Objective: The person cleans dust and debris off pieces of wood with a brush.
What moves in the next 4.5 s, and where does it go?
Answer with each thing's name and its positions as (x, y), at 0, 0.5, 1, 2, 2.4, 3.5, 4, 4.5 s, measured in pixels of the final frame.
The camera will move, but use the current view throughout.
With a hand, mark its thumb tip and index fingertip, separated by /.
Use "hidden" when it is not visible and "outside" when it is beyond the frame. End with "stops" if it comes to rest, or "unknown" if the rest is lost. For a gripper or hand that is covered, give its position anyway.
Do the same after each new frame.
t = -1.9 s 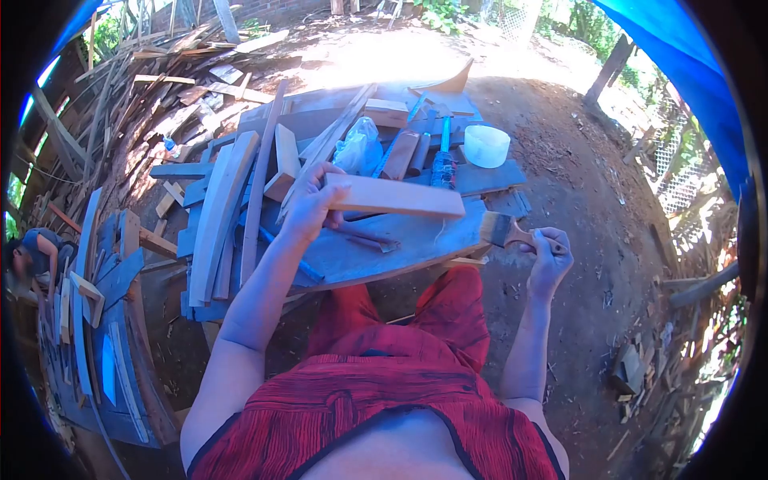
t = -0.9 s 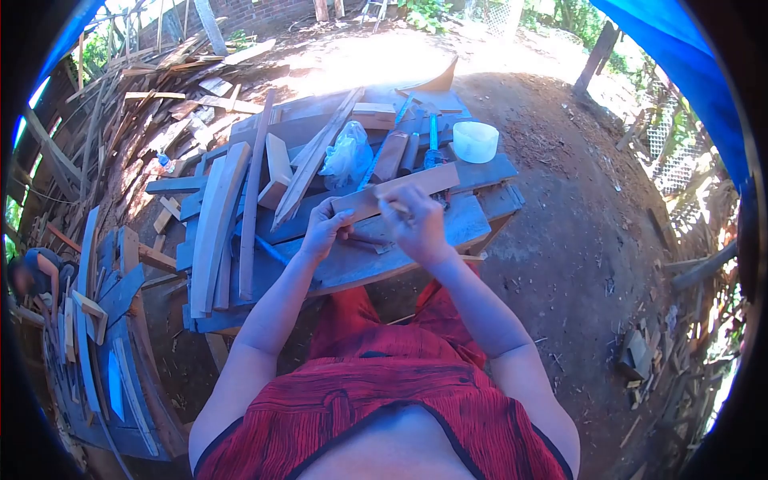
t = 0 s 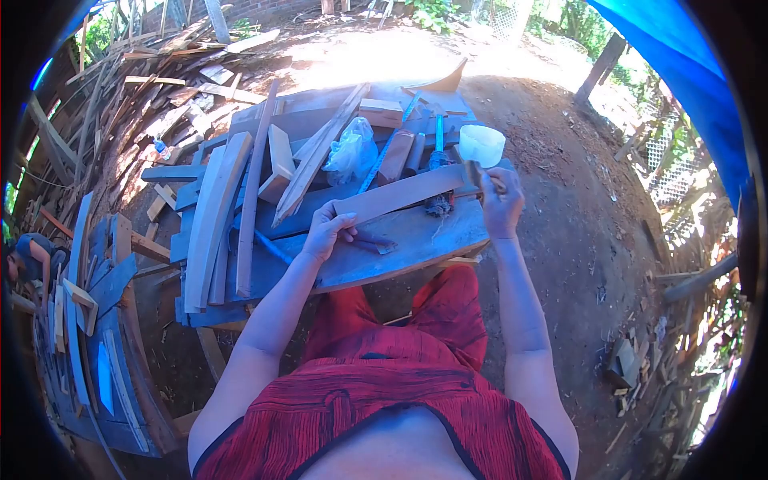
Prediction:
wooden-handled paintbrush: (482, 180) (377, 199) (411, 184) (359, 209) (406, 186) (382, 234) (414, 210) (471, 186)
right hand: (488, 175)/(490, 174) (380, 202)/(380, 196) (433, 173)/(433, 172) (367, 202)/(367, 198) (422, 176)/(422, 175) (394, 243)/(397, 236) (435, 209)/(435, 205) (481, 189)/(483, 186)

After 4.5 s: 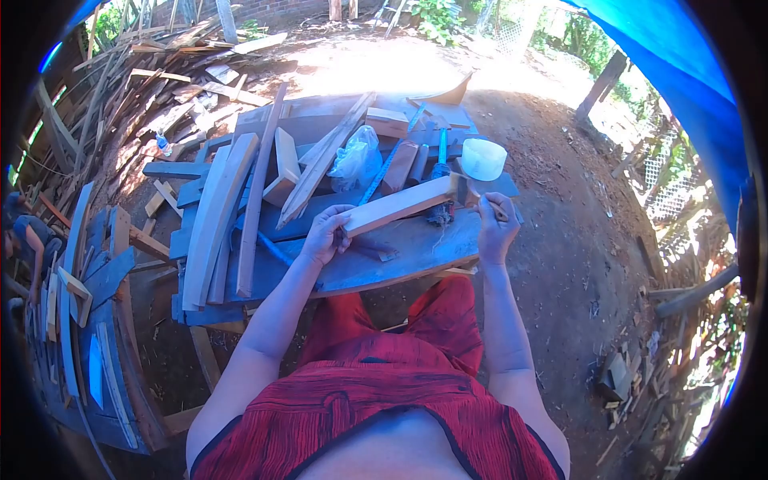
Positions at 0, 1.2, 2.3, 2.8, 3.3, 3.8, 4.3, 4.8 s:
wooden-handled paintbrush: (474, 198) (399, 226) (457, 205) (434, 210) (434, 216) (389, 230) (433, 210) (458, 196)
right hand: (484, 201)/(486, 198) (421, 227)/(420, 222) (462, 212)/(464, 208) (445, 214)/(447, 209) (439, 221)/(442, 216) (409, 229)/(408, 226) (448, 207)/(447, 204) (462, 203)/(466, 198)

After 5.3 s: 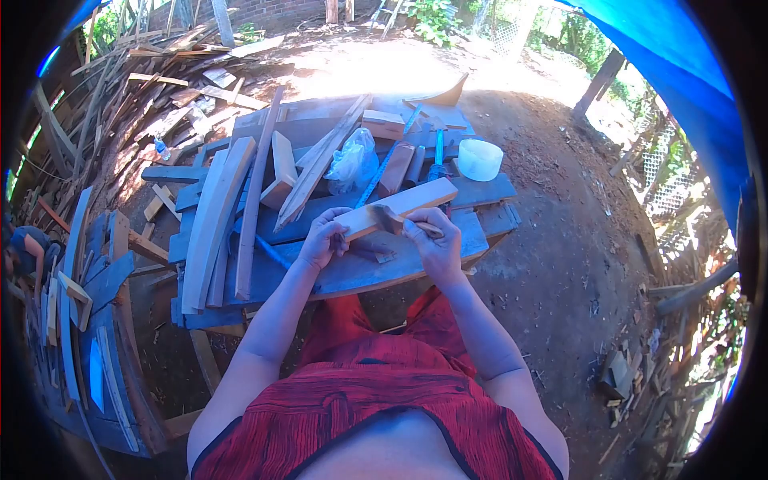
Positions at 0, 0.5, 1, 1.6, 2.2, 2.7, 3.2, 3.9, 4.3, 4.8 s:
wooden-handled paintbrush: (400, 221) (440, 195) (387, 217) (405, 195) (468, 192) (418, 215) (391, 230) (467, 203) (441, 218) (418, 224)
right hand: (410, 223)/(410, 219) (444, 200)/(447, 195) (397, 216)/(397, 212) (423, 191)/(422, 190) (474, 195)/(477, 191) (424, 223)/(426, 218) (417, 224)/(415, 222) (479, 203)/(480, 203) (446, 224)/(449, 221) (453, 216)/(447, 215)

